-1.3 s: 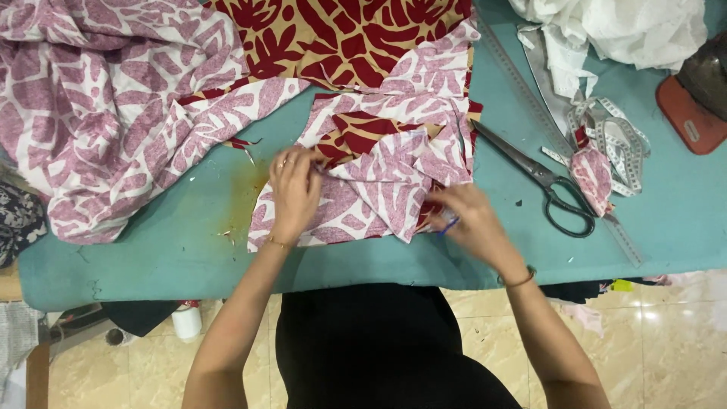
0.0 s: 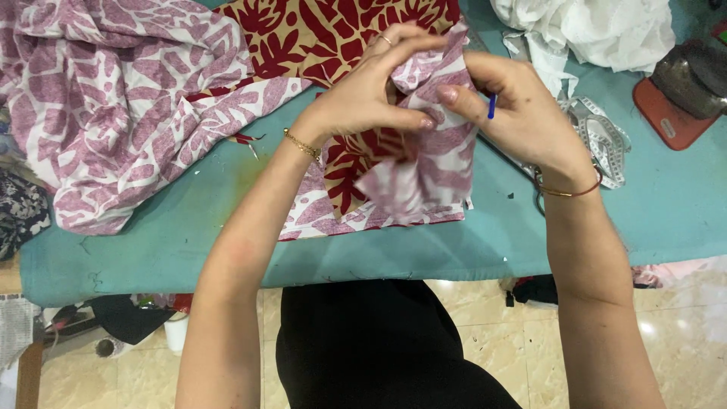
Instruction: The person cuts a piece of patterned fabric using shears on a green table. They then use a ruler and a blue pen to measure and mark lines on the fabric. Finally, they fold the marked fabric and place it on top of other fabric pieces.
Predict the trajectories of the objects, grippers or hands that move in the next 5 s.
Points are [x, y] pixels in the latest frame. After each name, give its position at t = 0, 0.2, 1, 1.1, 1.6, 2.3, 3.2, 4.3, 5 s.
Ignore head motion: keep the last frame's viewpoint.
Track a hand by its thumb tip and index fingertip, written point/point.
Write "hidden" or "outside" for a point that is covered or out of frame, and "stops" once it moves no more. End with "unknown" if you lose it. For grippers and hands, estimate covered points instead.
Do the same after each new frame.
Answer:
cut piece of leaf-patterned fabric: [415, 131] [417, 131] [372, 173] [369, 174] [363, 175] [402, 183] [392, 188] stops
blue pen: [492, 106] [520, 105] [491, 109] [465, 139] [456, 161] [479, 158] [460, 75] [475, 188] [393, 243]
bunch of pink and red fabric scraps: [431, 69] [431, 69] [431, 69] [431, 69] [431, 69] [431, 69] [429, 85] [435, 189] [390, 229]
left hand: [427, 127]/[445, 35] [413, 144]/[425, 70] [280, 177]/[279, 170] [284, 183]/[274, 176] [267, 210]/[238, 191] [425, 200]/[414, 182] [380, 142]/[362, 109] [437, 180]/[441, 183] [385, 213]/[391, 207]
right hand: [445, 95]/[439, 84] [463, 85]/[454, 73] [479, 110]/[476, 105] [456, 133]/[457, 126] [445, 178]/[460, 151] [473, 172]/[483, 164] [450, 96]/[456, 95] [460, 205]/[467, 185] [399, 255]/[389, 229]

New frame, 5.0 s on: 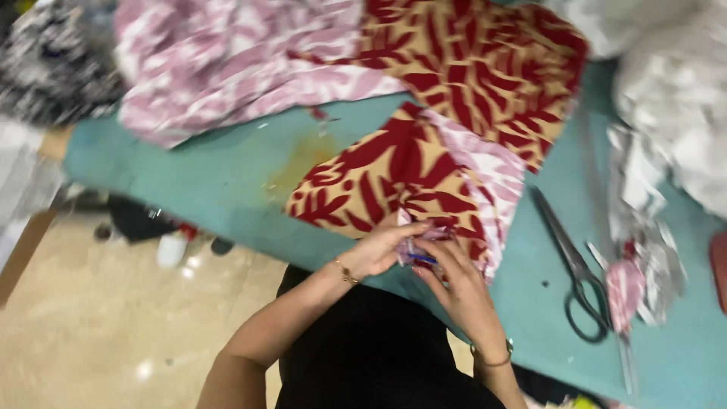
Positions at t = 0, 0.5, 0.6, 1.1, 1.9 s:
blue pen: [423, 258] [512, 233] [500, 231] [529, 261] [525, 248]
bunch of pink and red fabric scraps: [418, 241] [229, 201] [277, 158] [320, 128] [135, 244]
left hand: [421, 224]/[428, 221] [256, 206]/[251, 196] [289, 172]/[281, 152] [300, 138]/[304, 123] [117, 232]/[125, 223]
right hand: [419, 269]/[421, 241] [506, 236]/[513, 225] [495, 233]/[503, 222] [520, 259]/[530, 253] [451, 184]/[464, 170]

